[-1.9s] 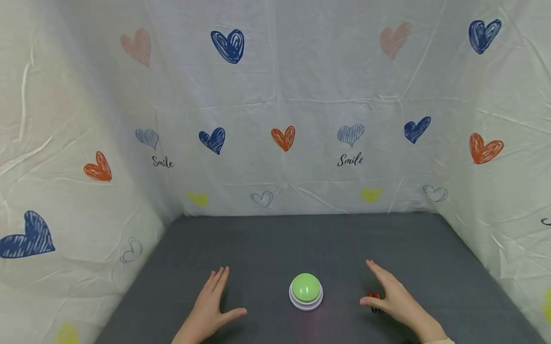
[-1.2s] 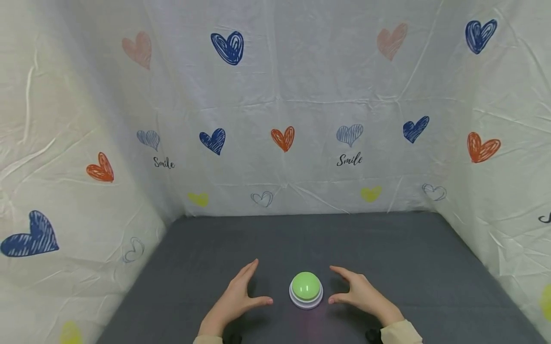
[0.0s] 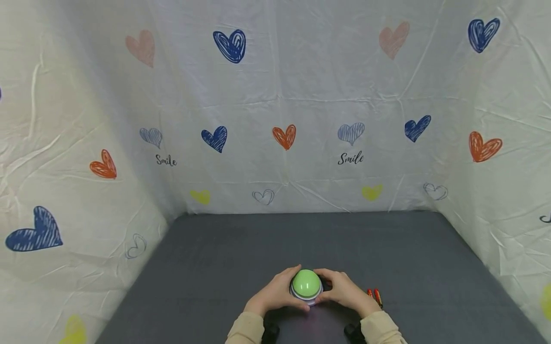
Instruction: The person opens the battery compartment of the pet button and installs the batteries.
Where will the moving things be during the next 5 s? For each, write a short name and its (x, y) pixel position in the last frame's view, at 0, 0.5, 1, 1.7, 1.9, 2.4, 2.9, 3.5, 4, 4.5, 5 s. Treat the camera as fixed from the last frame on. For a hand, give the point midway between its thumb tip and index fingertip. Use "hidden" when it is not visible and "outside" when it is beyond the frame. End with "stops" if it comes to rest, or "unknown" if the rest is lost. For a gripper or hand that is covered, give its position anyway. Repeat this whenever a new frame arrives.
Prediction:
green and white pet button: (307, 287) (307, 286) (305, 283) (302, 276) (302, 274) (297, 269) (299, 268) (298, 267) (300, 269) stops
left hand: (289, 280) (291, 281) (289, 278) (292, 269) (290, 266) (281, 262) (281, 261) (285, 262) (286, 265) stops
right hand: (295, 281) (295, 280) (292, 274) (285, 266) (290, 256) (304, 254) (302, 256) (295, 267) (291, 274) stops

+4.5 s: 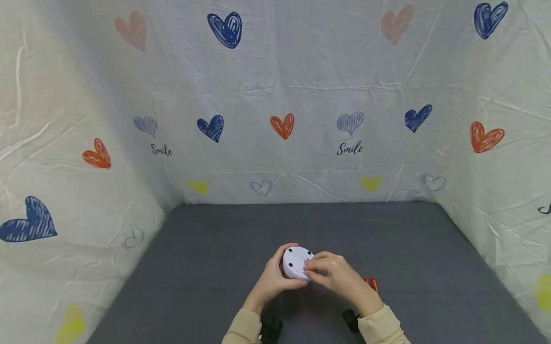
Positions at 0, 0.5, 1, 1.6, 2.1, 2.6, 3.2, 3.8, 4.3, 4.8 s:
white battery cover: (302, 268) (300, 269) (297, 269) (296, 264) (297, 265) (320, 255) (386, 263) (407, 263) stops
left hand: (286, 259) (284, 259) (281, 259) (282, 261) (280, 261) (277, 260) (274, 261) stops
right hand: (289, 269) (287, 268) (286, 270) (288, 260) (287, 262) (309, 254) (371, 258) (393, 265) (385, 262) (351, 274)

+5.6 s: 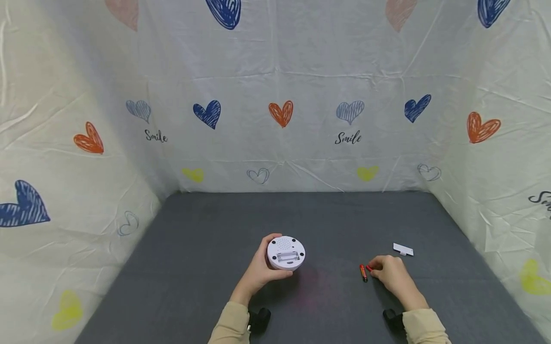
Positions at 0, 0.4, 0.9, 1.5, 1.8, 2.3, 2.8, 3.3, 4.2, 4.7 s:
green and white pet button: (286, 253) (289, 254) (299, 252) (300, 252) (301, 252) (300, 251) (299, 250) (302, 249) (303, 251) (307, 253)
red and black battery: (370, 269) (359, 257) (310, 249) (300, 255) (302, 256) (301, 254) (302, 254) (303, 251) (305, 254) (308, 256)
left hand: (270, 251) (274, 251) (284, 249) (286, 248) (286, 249) (285, 248) (285, 247) (285, 246) (287, 247) (292, 249)
right hand: (350, 267) (339, 255) (294, 247) (286, 254) (287, 255) (286, 254) (289, 250) (301, 234) (298, 242) (300, 246)

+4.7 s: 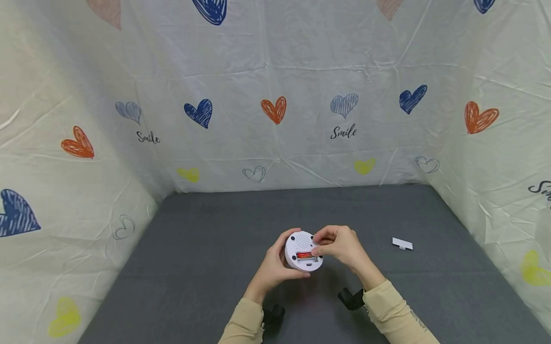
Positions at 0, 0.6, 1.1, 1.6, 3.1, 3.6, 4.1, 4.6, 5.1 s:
red and black battery: hidden hidden (363, 267) (364, 267) (348, 252) (333, 241) (317, 243) (312, 247) (306, 253)
right hand: (296, 244) (297, 242) (321, 242) (342, 253) (328, 249) (313, 237) (299, 241) (296, 242) (294, 250)

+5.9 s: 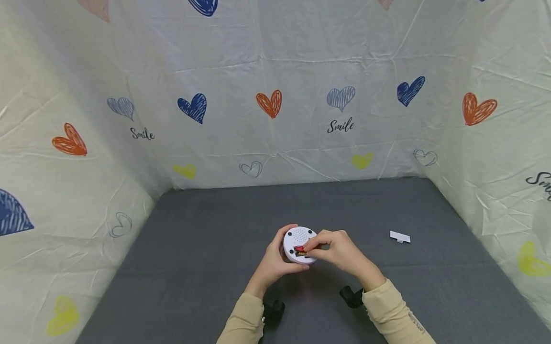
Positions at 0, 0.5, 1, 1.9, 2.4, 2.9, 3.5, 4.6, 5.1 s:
white battery cover: (399, 236) (399, 236) (399, 236) (399, 236) (399, 236) (399, 236) (399, 235) (399, 235) (362, 221)
right hand: (289, 249) (283, 249) (280, 252) (285, 255) (289, 254) (300, 244) (369, 231) (380, 234) (347, 221)

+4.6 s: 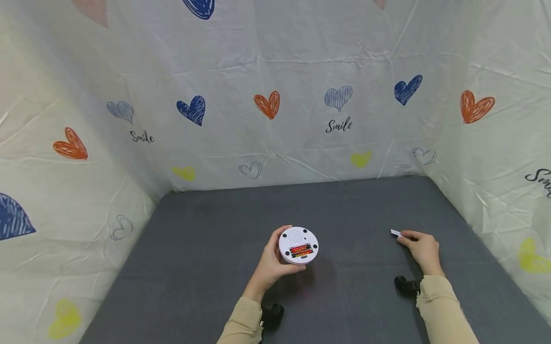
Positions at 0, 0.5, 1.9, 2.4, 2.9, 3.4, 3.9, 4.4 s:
white battery cover: (399, 234) (360, 221) (297, 245) (297, 245) (298, 246) (297, 247) (297, 249) hidden
right hand: (380, 233) (345, 221) (286, 247) (285, 248) (284, 248) (284, 249) (287, 250) (289, 250)

